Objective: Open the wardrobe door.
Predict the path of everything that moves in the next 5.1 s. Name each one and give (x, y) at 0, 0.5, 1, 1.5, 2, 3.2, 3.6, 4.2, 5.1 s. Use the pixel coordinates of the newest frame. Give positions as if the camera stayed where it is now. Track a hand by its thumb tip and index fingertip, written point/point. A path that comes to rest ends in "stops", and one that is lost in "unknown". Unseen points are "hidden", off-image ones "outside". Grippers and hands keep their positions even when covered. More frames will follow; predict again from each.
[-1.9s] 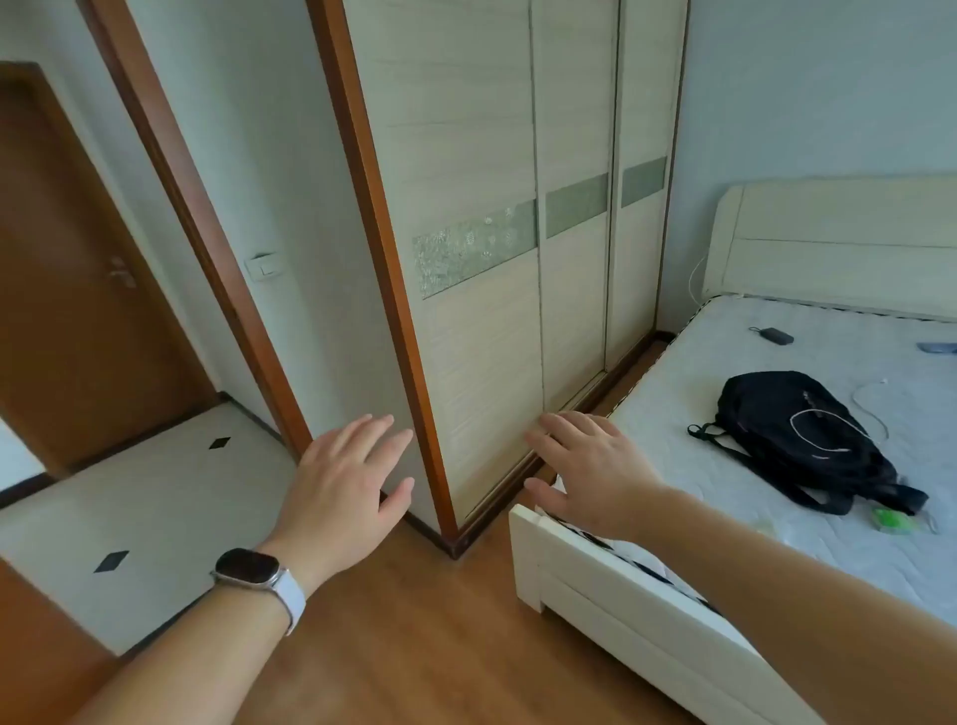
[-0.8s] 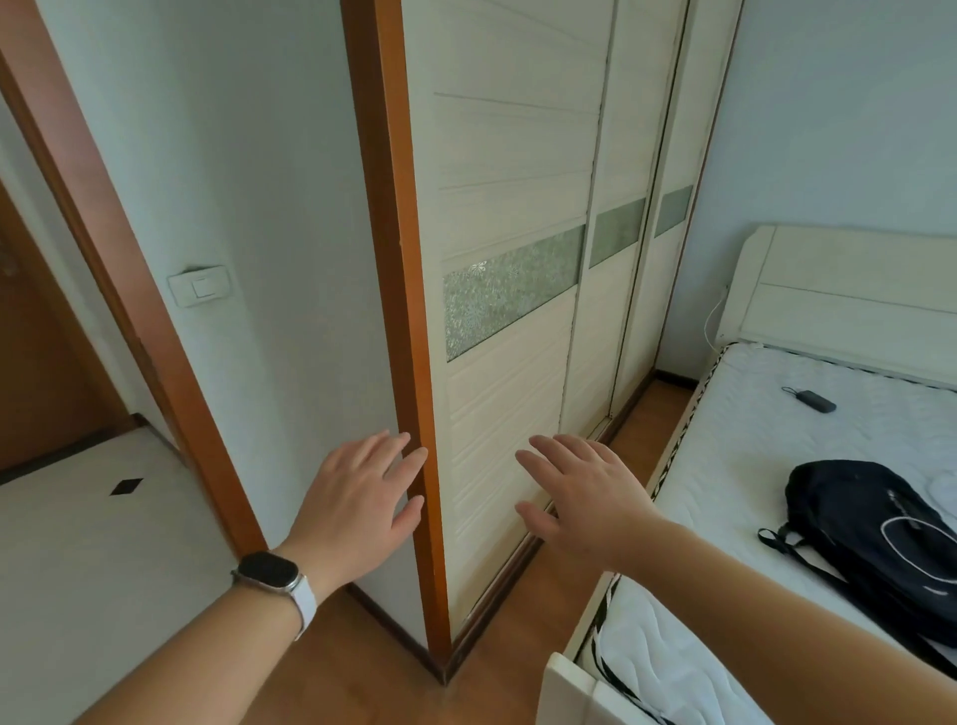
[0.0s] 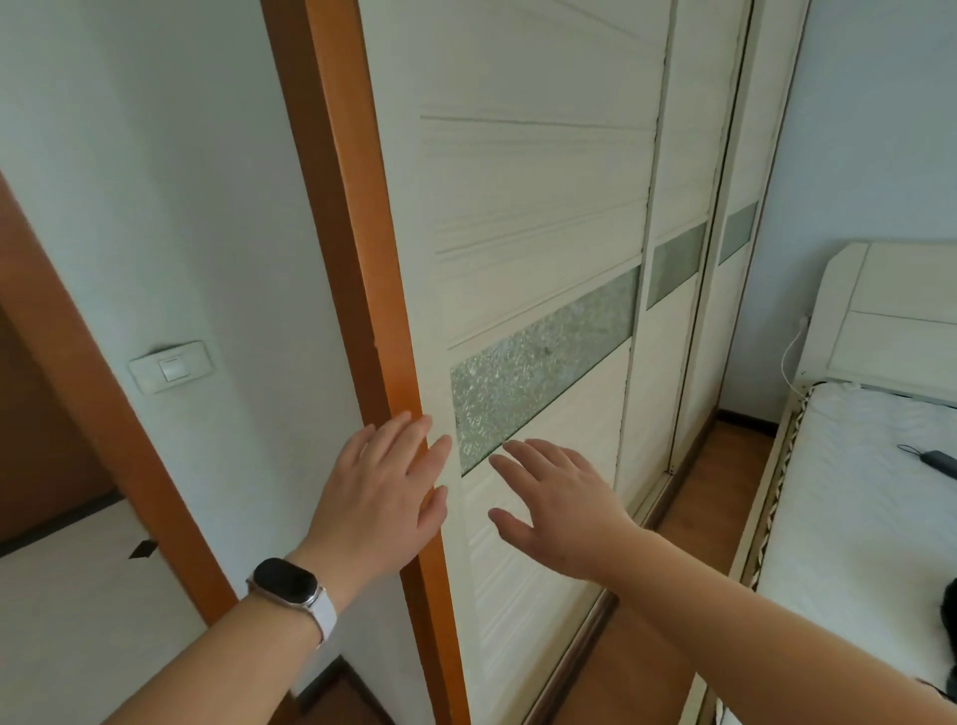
cream sliding wardrobe door with glass strip: (538, 277) (538, 277) (534, 258) (535, 259) (551, 249) (623, 230) (639, 225) (655, 216) (676, 206)
left hand: (441, 486)/(436, 445) (447, 330)/(442, 294) (433, 344)/(426, 296) (430, 349)/(425, 299) (482, 321)/(469, 287) (581, 279)/(583, 253) (603, 270)/(601, 252) (628, 258)/(625, 248) (650, 248)/(646, 241)
right hand: (492, 510)/(496, 458) (467, 362)/(471, 314) (442, 340)/(446, 295) (442, 340)/(447, 286) (483, 325)/(488, 275) (583, 278)/(585, 246) (602, 267)/(604, 242) (627, 255)/(629, 236) (649, 249)/(650, 228)

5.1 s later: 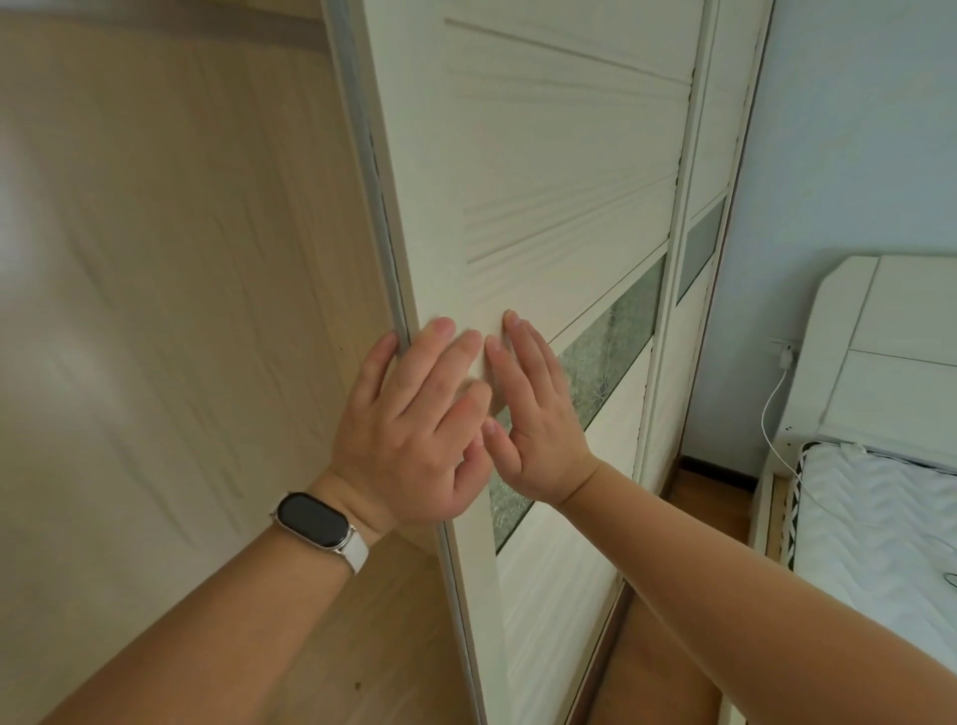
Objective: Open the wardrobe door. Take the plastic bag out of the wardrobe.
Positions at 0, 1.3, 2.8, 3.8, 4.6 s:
cream sliding wardrobe door with glass strip: (568, 254) (436, 602) hidden hidden hidden
left hand: (474, 410)/(467, 382) outside outside outside outside
right hand: (480, 398)/(489, 331) outside/(185, 705) outside outside outside

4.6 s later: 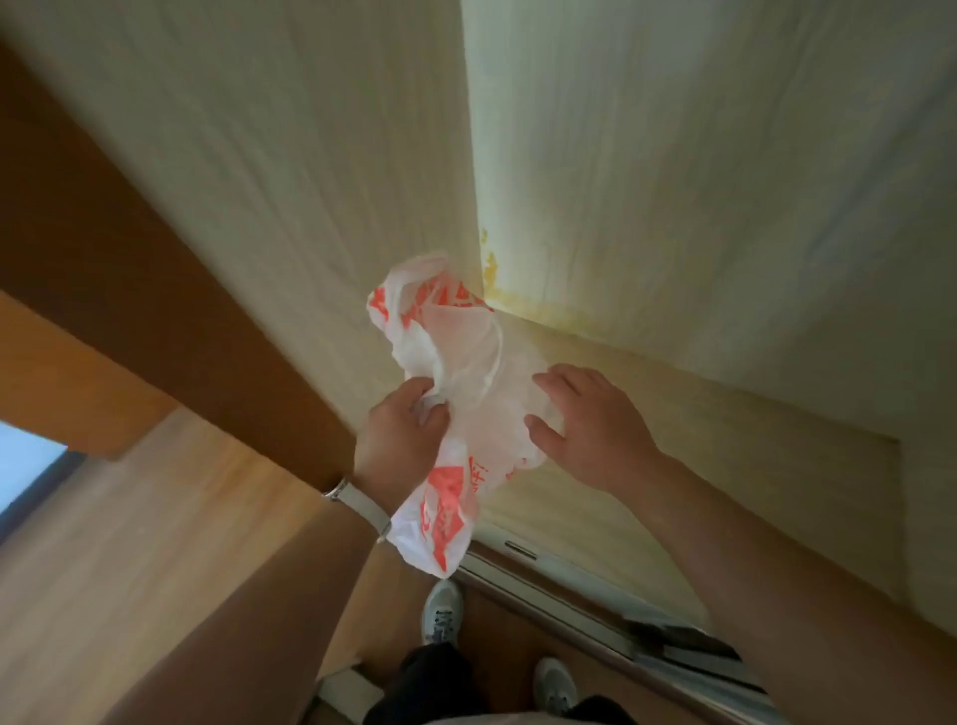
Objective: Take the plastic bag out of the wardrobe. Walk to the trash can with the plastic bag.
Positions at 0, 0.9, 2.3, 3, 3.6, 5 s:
white plastic bag with red print: (456, 404) (178, 704) outside outside outside hidden
left hand: (441, 401)/(439, 382) outside outside outside outside unknown
right hand: (531, 419)/(538, 380) (290, 648)/(275, 569) outside outside outside unknown

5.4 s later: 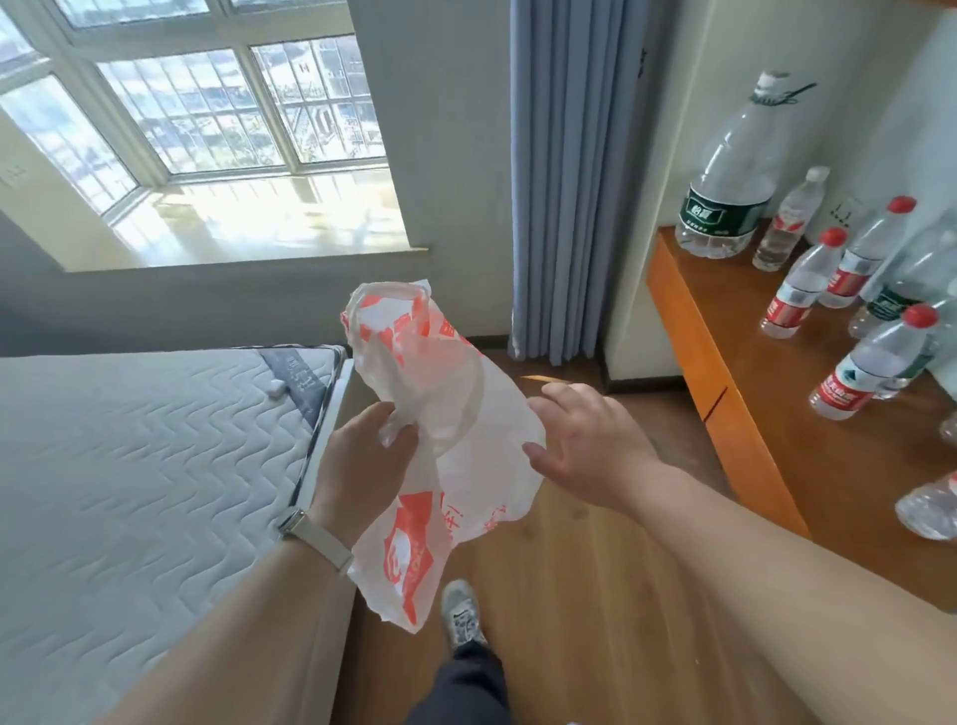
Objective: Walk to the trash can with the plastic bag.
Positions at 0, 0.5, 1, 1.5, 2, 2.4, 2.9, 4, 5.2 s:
white plastic bag with red print: (438, 441) (377, 303) (318, 251) (333, 192) (319, 167) (271, 159) (204, 156) (92, 173) outside
left hand: (406, 422)/(407, 426) (353, 290)/(356, 294) (299, 237)/(300, 244) (317, 179)/(318, 184) (302, 159)/(305, 162) (258, 157)/(261, 157) (187, 153)/(192, 157) (75, 173)/(82, 174) outside
right hand: (528, 445)/(533, 401) (430, 301)/(448, 287) (375, 246)/(381, 228) (381, 185)/(379, 175) (359, 161)/(352, 150) (307, 145)/(300, 139) (237, 144)/(228, 142) (125, 163)/(117, 163) outside

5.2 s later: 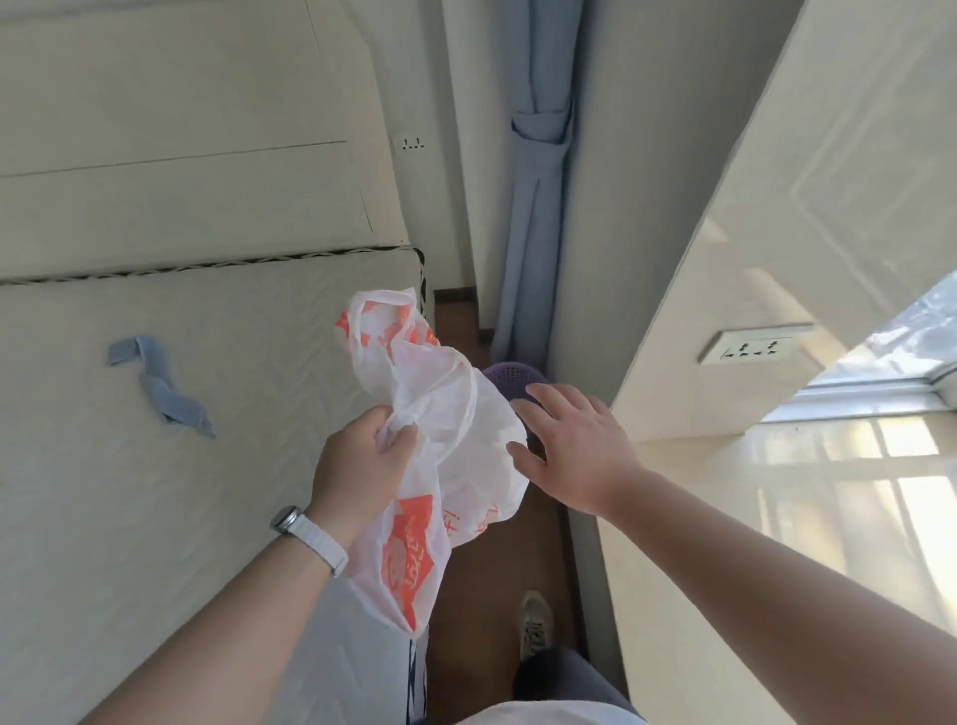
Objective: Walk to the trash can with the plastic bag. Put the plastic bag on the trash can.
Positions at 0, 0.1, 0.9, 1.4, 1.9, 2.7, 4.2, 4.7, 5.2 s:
white plastic bag with red print: (429, 448) (434, 408) (435, 291) (473, 343) (493, 380) (492, 386) (507, 402) stops
left hand: (408, 424)/(389, 454) (410, 388)/(391, 414) (427, 279)/(412, 286) (474, 334)/(465, 344) (487, 368)/(489, 372) (467, 388)/(456, 377) (501, 414)/(502, 398) (502, 415)/(501, 408) (492, 432)/(493, 430)
right hand: (514, 448)/(522, 412) (517, 410)/(523, 378) (486, 301)/(498, 290) (490, 345)/(500, 345) (500, 385)/(509, 371) (544, 386)/(546, 385) (523, 420)/(525, 398) (522, 417)/(526, 404) (523, 430)/(528, 423)

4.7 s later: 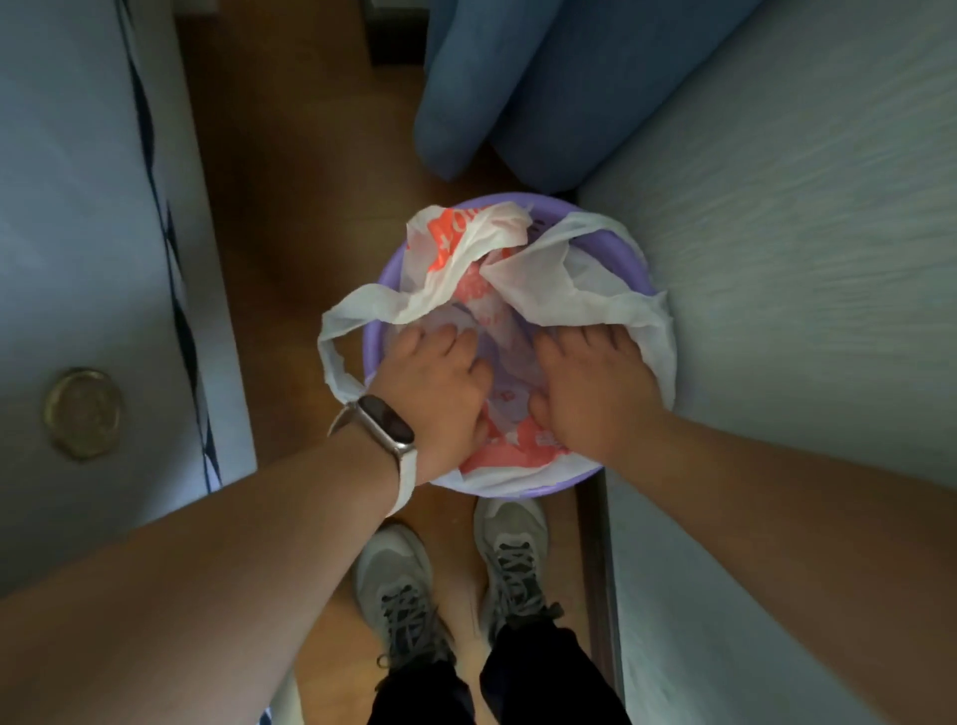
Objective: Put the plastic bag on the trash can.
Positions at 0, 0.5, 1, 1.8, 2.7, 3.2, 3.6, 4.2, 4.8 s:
white plastic bag with red print: (505, 351) (506, 348) (507, 346) (509, 354) (508, 347) (504, 345) (494, 346) (443, 347) (443, 338)
left hand: (487, 417)/(476, 369) (463, 513)/(465, 485) (462, 502)/(467, 450) (439, 503)/(447, 477) (454, 445)/(447, 406) (446, 344)/(427, 245) (399, 334)/(429, 242) (431, 284)/(422, 191) (410, 264)/(417, 187)
right hand: (543, 393)/(549, 338) (566, 488)/(575, 444) (573, 473)/(580, 459) (572, 512)/(582, 484) (546, 444)/(550, 423) (568, 335)/(604, 248) (582, 332)/(603, 259) (541, 355)/(586, 297) (572, 252)/(576, 263)

